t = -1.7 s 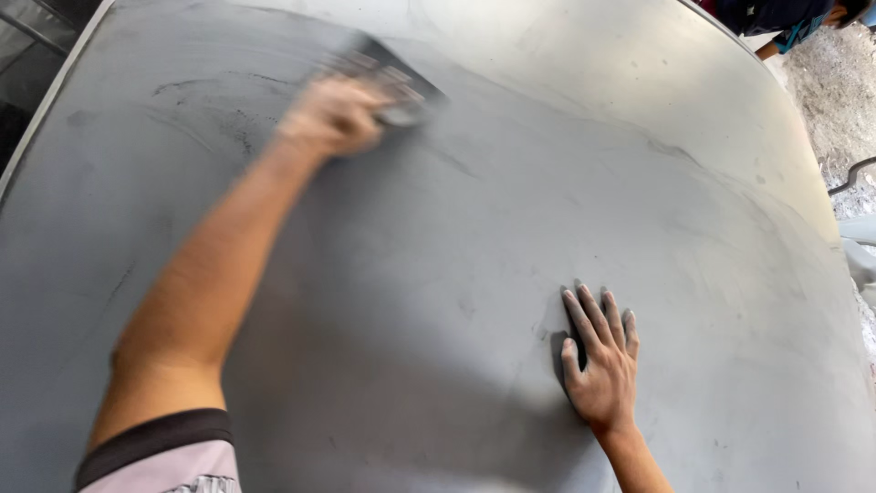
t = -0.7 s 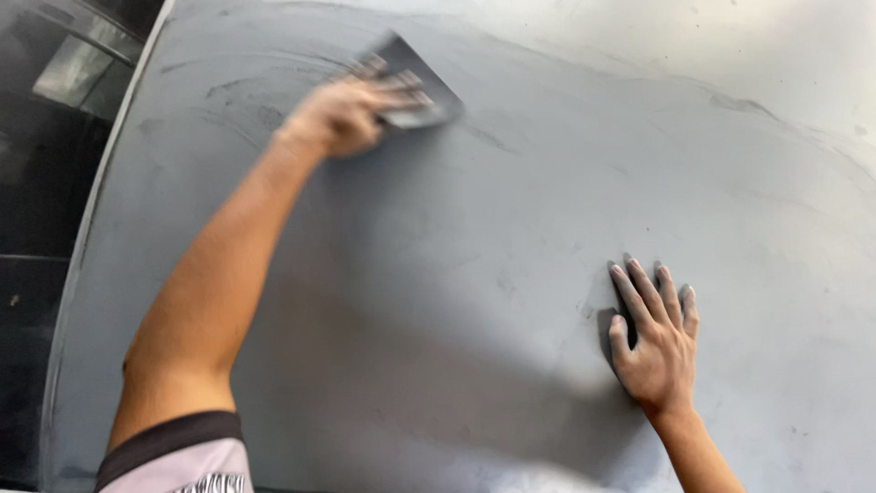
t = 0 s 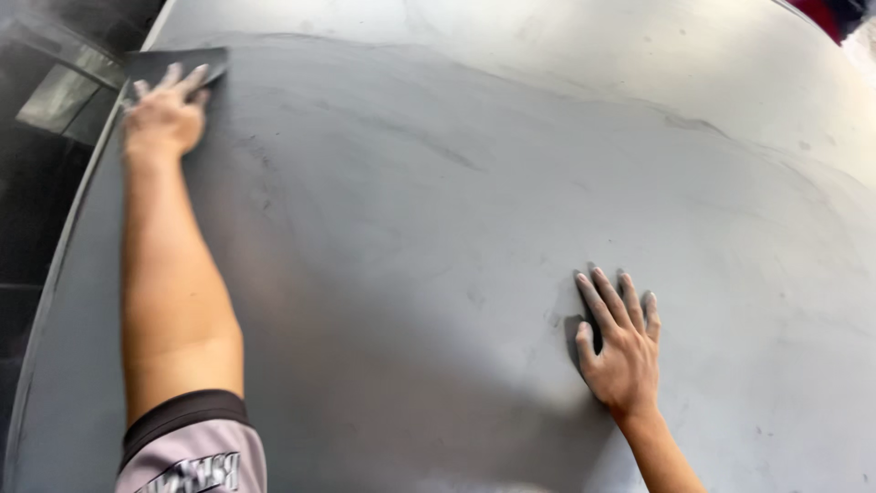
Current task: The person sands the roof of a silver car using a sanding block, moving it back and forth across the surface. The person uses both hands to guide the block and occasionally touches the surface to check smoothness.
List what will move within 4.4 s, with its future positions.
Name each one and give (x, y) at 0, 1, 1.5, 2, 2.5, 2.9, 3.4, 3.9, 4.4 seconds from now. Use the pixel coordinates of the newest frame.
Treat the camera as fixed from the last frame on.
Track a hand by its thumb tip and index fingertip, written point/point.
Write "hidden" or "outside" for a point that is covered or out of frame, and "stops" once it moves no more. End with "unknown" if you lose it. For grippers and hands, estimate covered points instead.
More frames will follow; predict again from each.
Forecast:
dark gray sandpaper sheet: (178, 74) (367, 82) (570, 194) (547, 256) (569, 254) (510, 177) (686, 152) (743, 177) (816, 225)
left hand: (213, 79)/(217, 53) (390, 100)/(401, 77) (589, 227)/(601, 190) (527, 274)/(559, 248) (536, 272)/(514, 221) (522, 277)/(527, 237) (513, 289)/(518, 249) (508, 285)/(516, 244) (507, 280)/(514, 242)
right hand: (583, 327)/(586, 277) (573, 320)/(579, 274) (560, 321)/(572, 276) (550, 304)/(592, 265) (576, 288)/(579, 232) (514, 210)/(487, 173) (672, 145)/(653, 151) (713, 162)/(704, 143) (777, 205)/(774, 187)

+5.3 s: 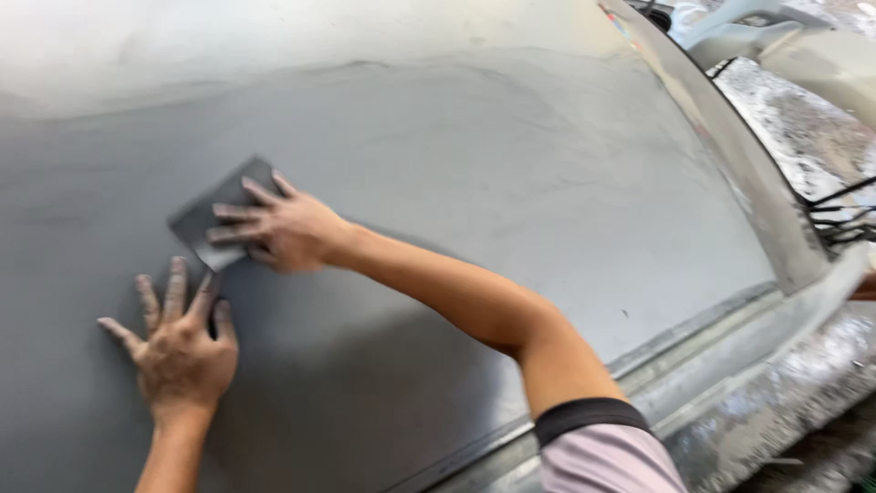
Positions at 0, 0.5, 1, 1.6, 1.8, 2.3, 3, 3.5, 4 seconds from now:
dark gray sandpaper sheet: (231, 214) (311, 142) (595, 196) (591, 228) (591, 229) (593, 226) (473, 362) stops
left hand: (225, 305)/(216, 263) (222, 303)/(215, 263) (220, 296)/(211, 255) (346, 265)/(349, 224) (374, 274)/(372, 238) (380, 281)/(382, 242) (395, 388)/(393, 348) (377, 416)/(371, 379) (358, 462)/(357, 437)
right hand: (275, 220)/(239, 196) (315, 157)/(285, 145) (605, 228)/(600, 195) (572, 258)/(577, 224) (576, 258)/(582, 222) (579, 252)/(583, 217) (472, 416)/(457, 381) (481, 407)/(469, 387) (479, 406)/(476, 392)

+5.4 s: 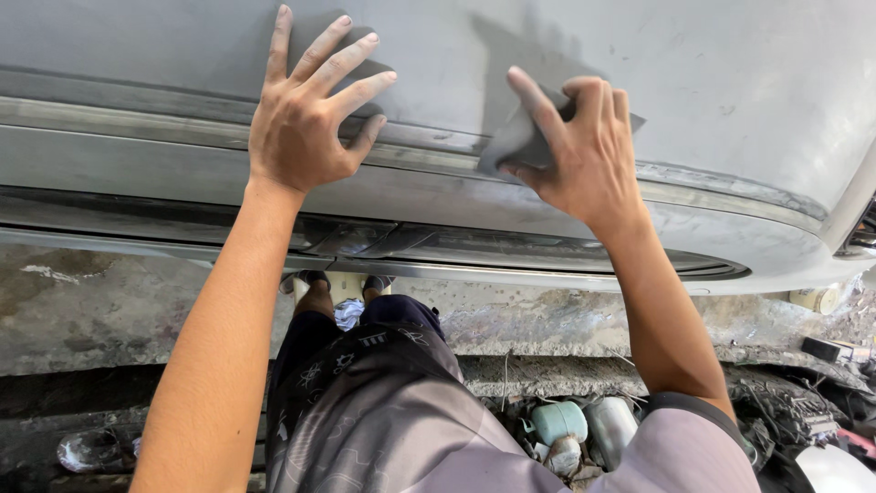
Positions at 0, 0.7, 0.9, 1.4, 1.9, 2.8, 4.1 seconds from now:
dark gray sandpaper sheet: (554, 130) (496, 106) (500, 116) (469, 99) (478, 107) (455, 100) (423, 108)
left hand: (374, 116)/(385, 91) (370, 116)/(384, 83) (381, 127)/(389, 79) (345, 106)/(376, 70) (353, 103)/(371, 69) (268, 101)/(284, 53) (301, 111)/(300, 59)
right hand: (505, 173)/(522, 66) (450, 146)/(440, 80) (451, 148)/(435, 87) (431, 135)/(419, 69) (422, 134)/(404, 74) (405, 138)/(379, 78) (383, 129)/(339, 90)

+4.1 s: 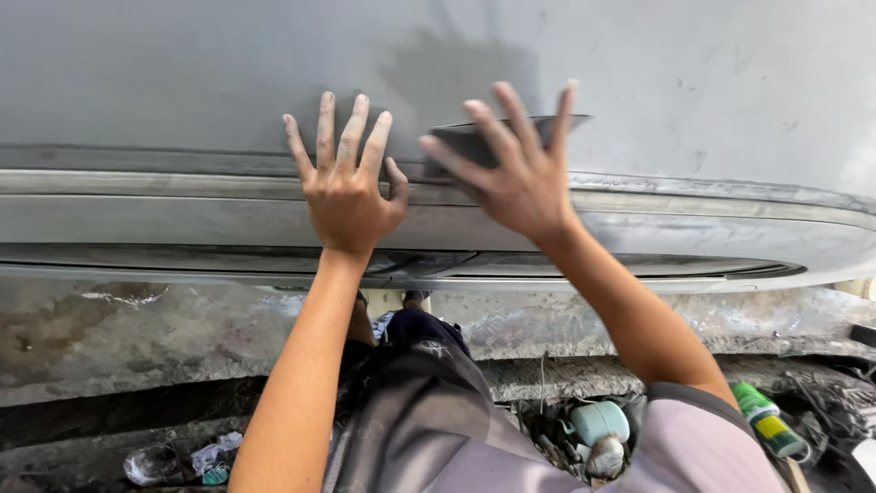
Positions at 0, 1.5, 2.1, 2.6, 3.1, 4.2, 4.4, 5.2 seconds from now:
dark gray sandpaper sheet: (495, 148) (484, 120) (506, 124) (531, 127) (492, 115) (451, 110) (466, 120) (429, 117)
left hand: (384, 159)/(385, 115) (381, 159)/(387, 112) (381, 158)/(387, 112) (380, 159)/(384, 116) (375, 157)/(382, 112) (362, 167)/(371, 120) (361, 169)/(361, 117) (354, 170)/(347, 112)
right hand: (454, 167)/(424, 142) (452, 174)/(448, 123) (464, 177)/(468, 111) (464, 177)/(476, 107) (448, 172)/(456, 108) (398, 172)/(393, 103) (404, 173)/(396, 101) (386, 173)/(375, 102)

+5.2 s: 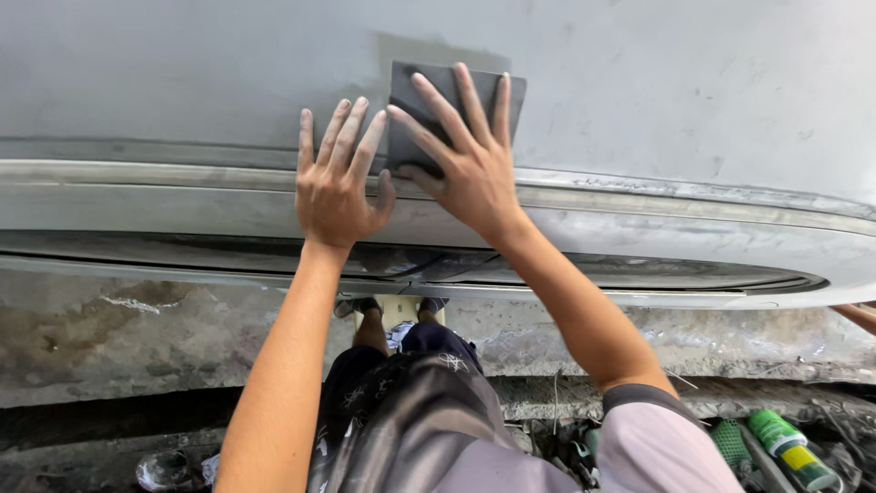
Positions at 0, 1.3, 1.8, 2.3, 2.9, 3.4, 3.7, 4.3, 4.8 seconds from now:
dark gray sandpaper sheet: (454, 122) (447, 120) (437, 115) (383, 109) (332, 108) (339, 108) (331, 105) (263, 98) (325, 104)
left hand: (382, 170)/(379, 114) (374, 168)/(380, 119) (463, 178)/(496, 142) (419, 168)/(444, 138) (385, 163)/(406, 143) (364, 171)/(393, 150) (371, 168)/(393, 148) (330, 155)/(349, 142) (355, 160)/(377, 145)
right hand: (411, 174)/(405, 105) (420, 171)/(425, 101) (570, 164)/(570, 135) (563, 171)/(562, 143) (566, 176)/(562, 146) (566, 174)/(560, 146) (567, 174)/(563, 144) (568, 179)/(564, 148) (574, 173)/(565, 142)

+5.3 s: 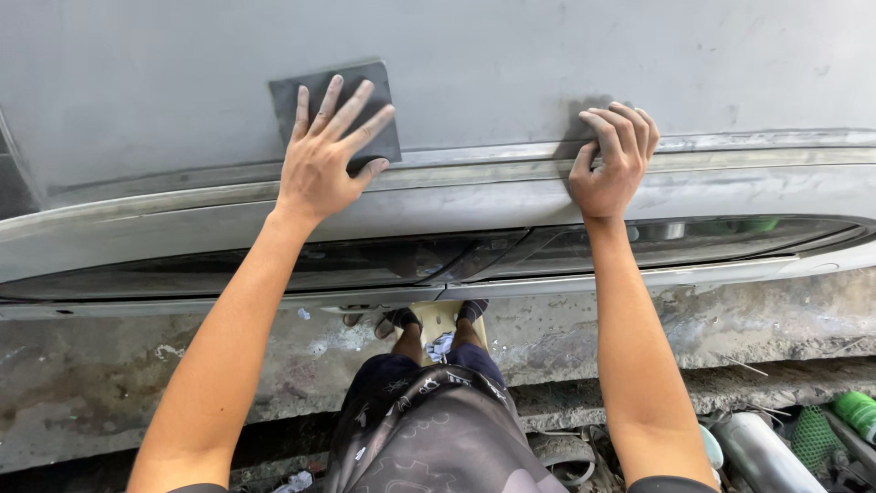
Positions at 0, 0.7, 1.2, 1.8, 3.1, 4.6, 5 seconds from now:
dark gray sandpaper sheet: (337, 115) (335, 123) (308, 120) (295, 120) (248, 117) (191, 133) (145, 141)
left hand: (392, 163)/(393, 111) (375, 170)/(385, 133) (364, 168)/(373, 123) (355, 165)/(361, 129) (301, 159)/(298, 104) (247, 177)/(243, 136) (207, 178)/(203, 143)
right hand: (594, 144)/(585, 116) (597, 146)/(585, 118) (605, 139)/(592, 112) (603, 144)/(589, 115) (592, 130)/(580, 102) (424, 162)/(405, 132) (426, 161)/(406, 133)

